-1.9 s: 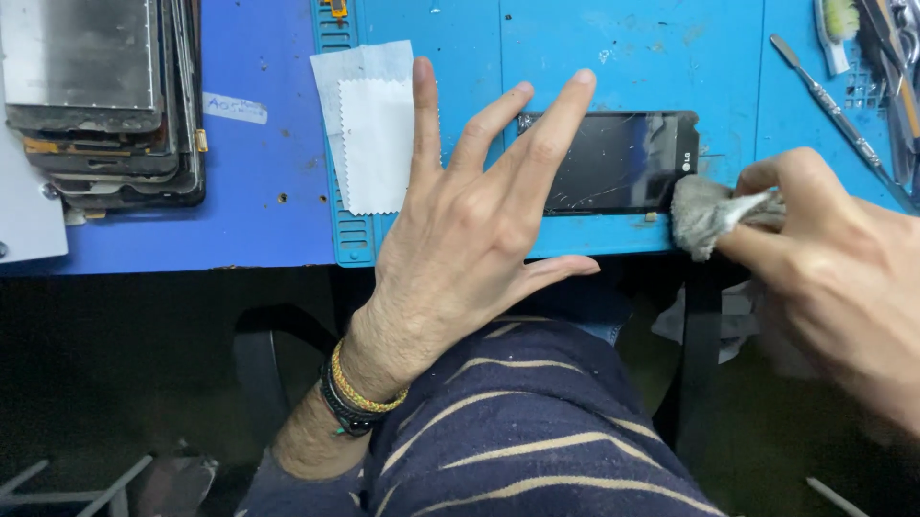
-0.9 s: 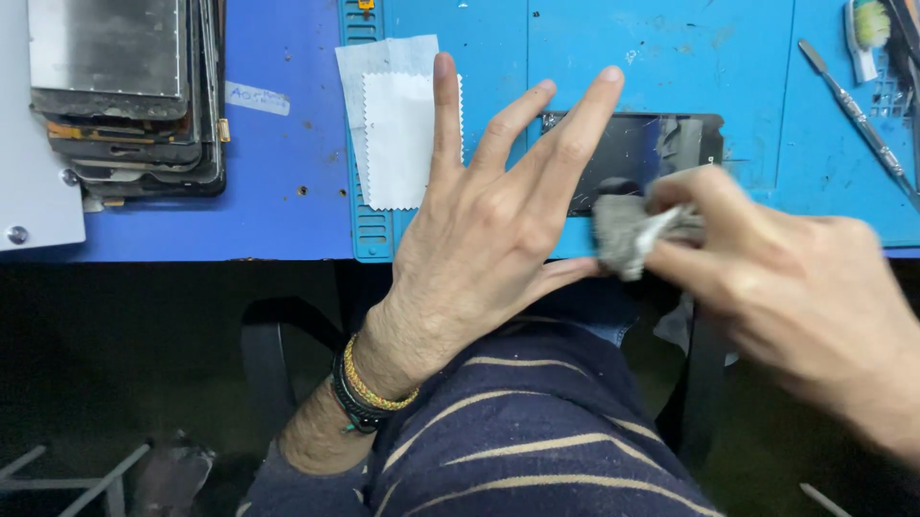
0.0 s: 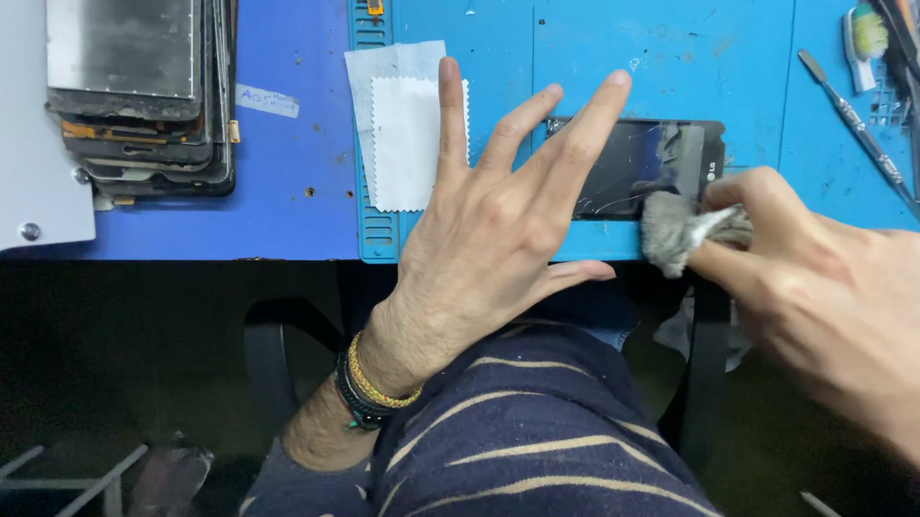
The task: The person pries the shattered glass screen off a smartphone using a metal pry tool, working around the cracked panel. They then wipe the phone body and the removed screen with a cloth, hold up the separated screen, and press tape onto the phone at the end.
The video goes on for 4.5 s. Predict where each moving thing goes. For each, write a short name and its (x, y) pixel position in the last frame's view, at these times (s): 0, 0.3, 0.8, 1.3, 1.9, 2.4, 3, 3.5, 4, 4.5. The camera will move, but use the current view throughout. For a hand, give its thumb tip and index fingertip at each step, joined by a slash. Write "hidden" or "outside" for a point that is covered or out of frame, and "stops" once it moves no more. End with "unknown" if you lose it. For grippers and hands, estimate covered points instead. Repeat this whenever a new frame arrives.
cracked LG phone screen: (635, 169) (635, 166) (637, 157) (630, 145) (638, 146) (631, 134) (613, 191) (603, 161) (622, 178) (618, 180)
grey wiping cloth: (683, 233) (642, 214) (618, 211) (600, 212) (603, 228) (592, 213) (631, 158) (628, 162) (621, 132) (644, 175)
left hand: (604, 282)/(610, 80) (603, 277)/(600, 82) (603, 277)/(595, 92) (600, 279)/(594, 96) (601, 288)/(582, 84) (593, 290)/(549, 84) (594, 285)/(540, 81) (600, 273)/(555, 37) (610, 281)/(554, 32) (608, 289)/(564, 67)
right hand: (752, 280)/(682, 235) (698, 254)/(662, 225) (685, 254)/(641, 222) (652, 250)/(616, 229) (674, 262)/(616, 235) (675, 251)/(612, 226) (703, 197)/(649, 168) (692, 207)/(645, 175) (691, 181)/(636, 143) (721, 227)/(675, 195)

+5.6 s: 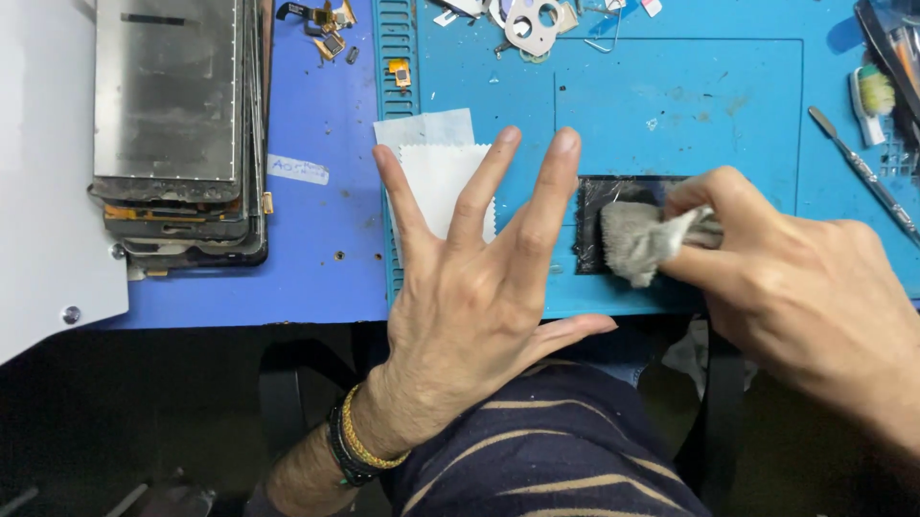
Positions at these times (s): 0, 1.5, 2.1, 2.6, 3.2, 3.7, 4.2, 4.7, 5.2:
cracked LG phone screen: (632, 194) (656, 214) (668, 235) (657, 219) (676, 248) (697, 245) (642, 265) (726, 257) (675, 279)
grey wiping cloth: (647, 240) (631, 243) (631, 291) (626, 255) (716, 261) (738, 212) (672, 216) (776, 207) (686, 211)
left hand: (611, 342)/(563, 163) (606, 343)/(581, 182) (600, 340)/(579, 190) (599, 341)/(580, 181) (612, 348)/(591, 190) (619, 346)/(616, 198) (616, 342)/(613, 187) (625, 349)/(608, 167) (634, 348)/(642, 173)
right hand: (710, 272)/(655, 247) (706, 304)/(649, 256) (703, 323)/(643, 290) (687, 303)/(634, 269) (789, 326)/(716, 262) (778, 277)/(740, 233) (728, 270)/(676, 226) (829, 278)/(777, 220) (738, 270)/(691, 223)

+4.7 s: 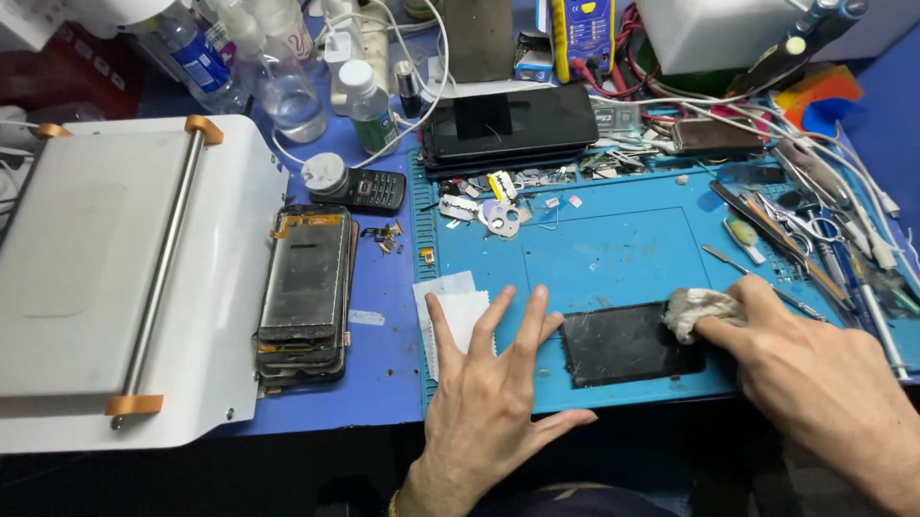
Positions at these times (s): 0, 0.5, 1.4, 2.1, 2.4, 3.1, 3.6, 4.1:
cracked LG phone screen: (631, 343) (602, 362) (628, 338) stops
grey wiping cloth: (696, 310) (620, 320) (662, 313) (728, 320) (717, 311) (701, 311) (696, 339) (712, 380)
left hand: (594, 426)/(535, 297) (598, 423)/(553, 298) (593, 415)/(565, 320) (591, 426)/(563, 332) stops
right hand: (754, 357)/(702, 320) (671, 358)/(626, 328) (722, 355)/(671, 323) (794, 346)/(729, 323) (781, 335)/(713, 313) (751, 348)/(709, 324) (761, 385)/(721, 353) (788, 435)/(718, 386)

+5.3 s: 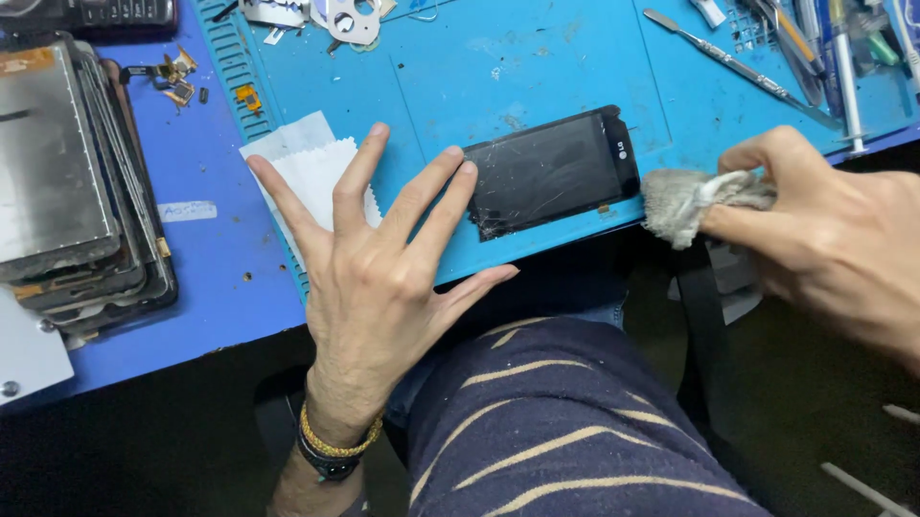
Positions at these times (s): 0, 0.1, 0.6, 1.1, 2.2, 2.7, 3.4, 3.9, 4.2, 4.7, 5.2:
cracked LG phone screen: (551, 172) (548, 173) (554, 172) (549, 168) (556, 170) (559, 166) (556, 164) (546, 172) (544, 175) (536, 186) (532, 185)
grey wiping cloth: (687, 203) (673, 204) (685, 197) (631, 210) (667, 172) (654, 188) (591, 213) (554, 232) (546, 241) (599, 219) (584, 241)
right hand: (763, 249)/(691, 205) (743, 243)/(681, 210) (758, 240)/(685, 206) (695, 226)/(643, 209) (728, 210)/(671, 179) (724, 240)/(677, 197) (665, 246)/(620, 223) (638, 286)/(570, 242) (623, 264)/(557, 246) (667, 245)/(603, 225) (644, 261)/(575, 243)

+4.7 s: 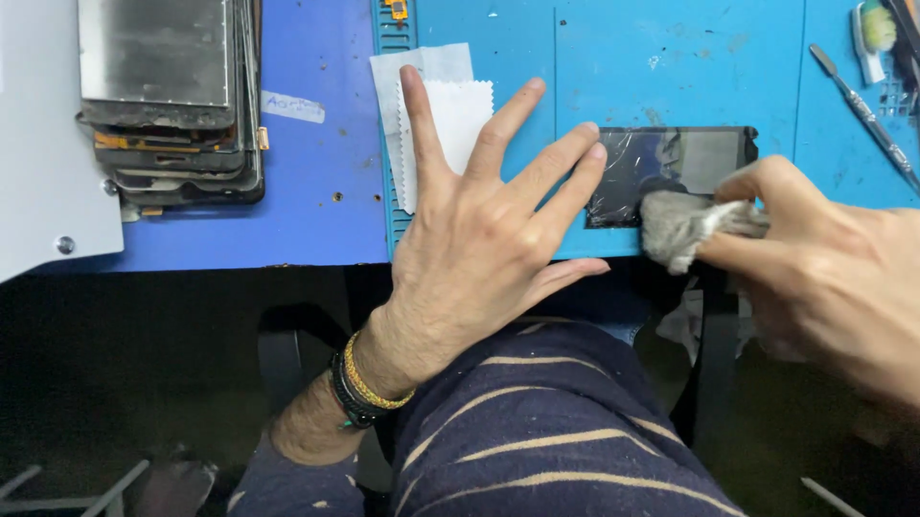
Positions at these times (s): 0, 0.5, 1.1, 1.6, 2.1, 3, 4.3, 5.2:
cracked LG phone screen: (670, 172) (665, 171) (658, 173) (654, 166) (663, 163) (610, 206) (868, 184) (469, 153)
grey wiping cloth: (687, 228) (664, 246) (669, 244) (632, 238) (688, 209) (640, 145) outside (702, 181)
left hand: (593, 273)/(588, 150) (590, 274)/(588, 152) (586, 272)/(583, 155) (584, 274)/(581, 155) (590, 276)/(584, 151) (591, 275)/(595, 113) (831, 227)/(912, 102) (397, 113)/(424, 87)
right hand: (754, 270)/(690, 235) (724, 280)/(655, 246) (730, 291)/(669, 249) (709, 277)/(638, 244) (760, 241)/(692, 219) (689, 193)/(641, 162) outside (755, 255)/(736, 202)

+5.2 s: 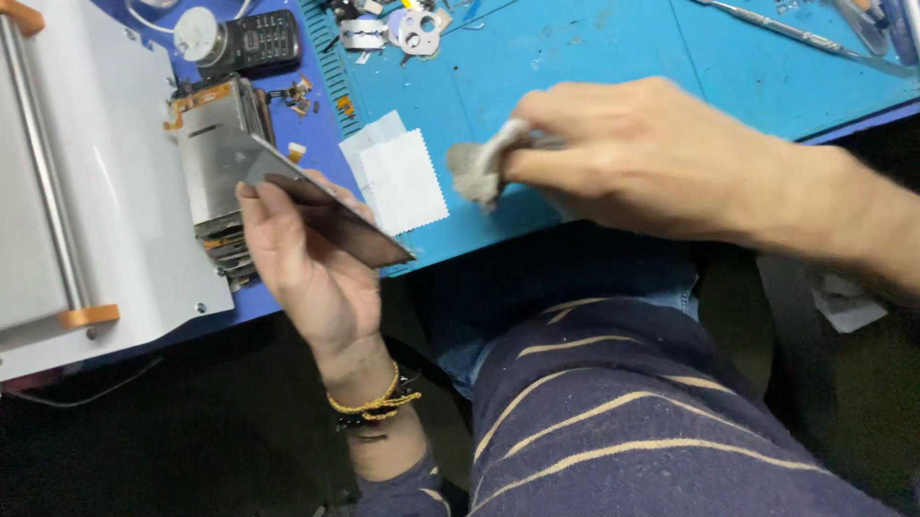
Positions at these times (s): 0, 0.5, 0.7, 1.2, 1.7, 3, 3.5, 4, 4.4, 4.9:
cracked LG phone screen: (319, 201) (332, 175) (375, 161) (388, 51) (514, 59) (416, 133) (443, 87) (398, 129) (366, 138) (381, 157)
grey wiping cloth: (489, 162) (579, 138) (624, 127) (646, 159) (608, 54) (680, 100) (476, 109) (498, 158) (601, 127) (573, 142)
left hand: (258, 196)/(275, 178) (268, 167)/(283, 133) (334, 150)/(334, 119) (344, 47)/(344, 38) (501, 62)/(463, 52) (270, 138)/(394, 7) (330, 111)/(469, 3) (257, 168)/(360, 9) (202, 190)/(287, 17) (222, 163)/(323, 47)

